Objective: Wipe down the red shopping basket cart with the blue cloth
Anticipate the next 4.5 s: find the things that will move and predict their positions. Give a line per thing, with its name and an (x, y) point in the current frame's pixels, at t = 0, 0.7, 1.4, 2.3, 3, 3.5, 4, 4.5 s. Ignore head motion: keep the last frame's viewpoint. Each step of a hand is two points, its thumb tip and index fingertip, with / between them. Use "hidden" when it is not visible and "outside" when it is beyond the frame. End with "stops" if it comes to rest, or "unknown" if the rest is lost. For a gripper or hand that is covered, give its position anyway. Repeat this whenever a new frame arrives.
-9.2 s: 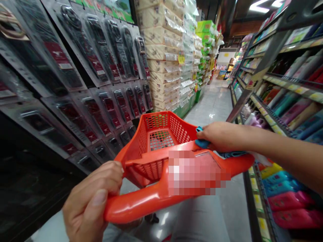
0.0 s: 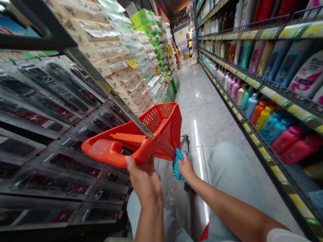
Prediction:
red shopping basket cart: (154, 133) (156, 137) (164, 132) (163, 130) (158, 132) stops
blue cloth: (179, 165) (161, 158) (162, 146) (163, 155) (171, 160) (174, 163) (178, 161) (185, 129)
left hand: (126, 155)/(135, 146) (120, 169)/(131, 165) (141, 152)/(130, 155) (164, 135)/(154, 140) (161, 134)/(152, 140) stops
right hand: (178, 156)/(176, 146) (165, 159)/(157, 147) (167, 149)/(160, 137) (168, 155)/(162, 148) (173, 162)/(169, 157) (176, 163)/(176, 158) (180, 153)/(181, 152) (185, 129)/(187, 123)

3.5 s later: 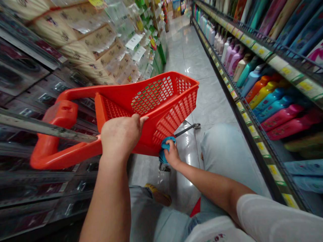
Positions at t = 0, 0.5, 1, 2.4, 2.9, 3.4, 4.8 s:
red shopping basket cart: (146, 114) (148, 113) (147, 113) hidden hidden (146, 139) (138, 131)
blue cloth: (166, 148) (170, 145) (179, 110) (196, 94) (203, 94) (203, 99) (185, 104)
right hand: (168, 148)/(168, 142) (172, 137)/(173, 136) (180, 110)/(183, 101) (194, 97)/(190, 93) (200, 99)/(197, 93) (201, 104)/(198, 97) (191, 112)/(187, 111)

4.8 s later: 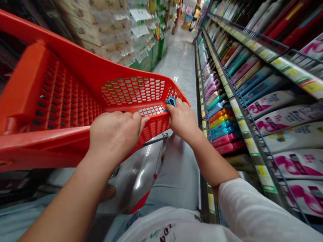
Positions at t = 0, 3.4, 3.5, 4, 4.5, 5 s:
red shopping basket cart: (116, 104) (128, 105) (125, 102) (122, 102) (117, 108) (102, 121)
blue cloth: (172, 101) (188, 110) (169, 115) (172, 129) (197, 112) (176, 121)
left hand: (145, 119)/(133, 125) (144, 125)/(134, 132) (143, 126)/(133, 133) (142, 123)/(132, 131) (138, 128)/(131, 137) (116, 140)/(110, 151)
right hand: (174, 110)/(170, 108) (184, 118)/(180, 106) (173, 124)/(168, 109) (173, 127)/(186, 117) (196, 112)/(197, 102) (180, 125)/(173, 125)

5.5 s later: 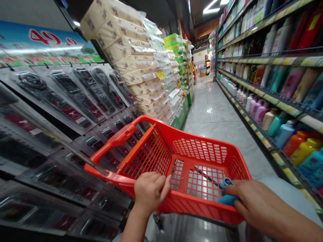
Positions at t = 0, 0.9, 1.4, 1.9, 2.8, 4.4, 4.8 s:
red shopping basket cart: (179, 171) (185, 158) (183, 168) (176, 174) (172, 178) (179, 180) (179, 180)
blue cloth: (227, 193) (233, 164) (236, 198) (201, 151) (185, 157) hidden (214, 215)
left hand: (167, 175)/(163, 188) (206, 207)/(214, 214) (188, 231)/outside unknown
right hand: (238, 199)/(232, 207) (241, 175)/(236, 177) (244, 200)/(243, 205) (206, 156)/(203, 157) (184, 166)/(183, 163) unknown

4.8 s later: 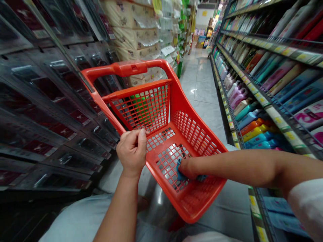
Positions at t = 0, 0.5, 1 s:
blue cloth: (183, 171) (171, 110) (179, 135)
left hand: (142, 131)/(147, 135) (193, 187)/(186, 197) (169, 195)/(170, 202)
right hand: (191, 173)/(186, 172) (177, 119)/(175, 119) (187, 139)/(186, 141)

